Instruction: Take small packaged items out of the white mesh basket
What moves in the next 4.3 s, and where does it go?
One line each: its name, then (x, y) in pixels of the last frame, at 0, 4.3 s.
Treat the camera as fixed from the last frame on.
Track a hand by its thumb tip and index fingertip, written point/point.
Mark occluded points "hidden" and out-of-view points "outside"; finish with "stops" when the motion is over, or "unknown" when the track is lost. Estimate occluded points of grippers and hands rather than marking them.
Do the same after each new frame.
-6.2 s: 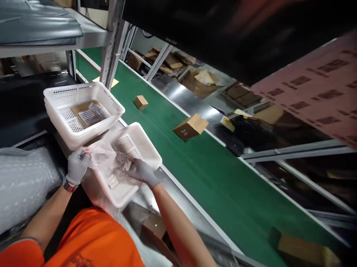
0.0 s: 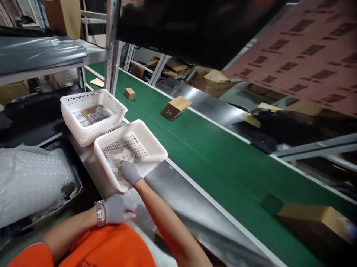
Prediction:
bunch of small packaged items: (123, 159) (151, 202)
left hand: (134, 216)/(134, 218) (147, 178)/(146, 183)

